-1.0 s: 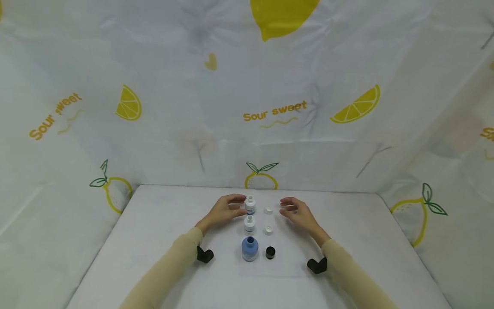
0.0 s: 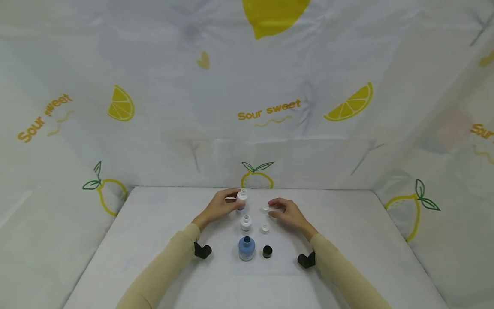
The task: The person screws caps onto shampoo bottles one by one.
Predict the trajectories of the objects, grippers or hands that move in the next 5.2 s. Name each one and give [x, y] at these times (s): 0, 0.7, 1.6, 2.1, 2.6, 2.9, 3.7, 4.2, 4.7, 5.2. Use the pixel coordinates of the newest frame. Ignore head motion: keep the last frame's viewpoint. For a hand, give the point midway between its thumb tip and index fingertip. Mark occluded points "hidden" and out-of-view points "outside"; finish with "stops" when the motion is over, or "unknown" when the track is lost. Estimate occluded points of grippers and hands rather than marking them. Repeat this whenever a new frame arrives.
small white screw cap: [265, 209] [265, 208] [258, 195] stops
right hand: [275, 209] [271, 210] [263, 198] stops

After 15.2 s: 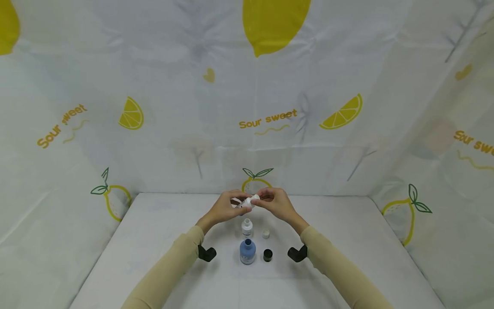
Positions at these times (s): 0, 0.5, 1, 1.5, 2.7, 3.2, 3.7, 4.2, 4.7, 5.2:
right hand: [259, 201] [259, 201] [259, 200] [259, 201] [260, 200] [260, 200] [260, 199] [260, 199] [265, 198] [275, 206]

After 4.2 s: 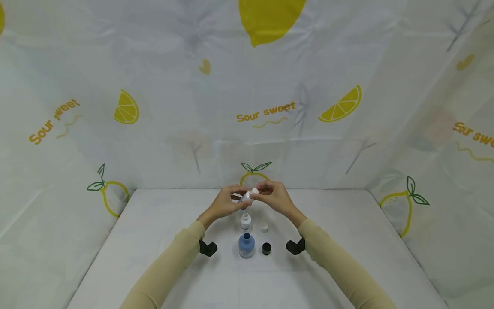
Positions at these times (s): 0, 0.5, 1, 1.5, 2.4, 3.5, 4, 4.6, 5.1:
small white screw cap: [265, 227] [265, 227] [265, 227] [265, 227] [265, 227] [265, 226] [265, 224] [264, 210] [256, 210]
left hand: [257, 199] [254, 199] [254, 203] [253, 203] [248, 222] [248, 221] stops
right hand: [258, 194] [263, 192] [273, 201] [276, 205] [277, 218] [270, 228] [270, 228] [268, 213] [260, 213]

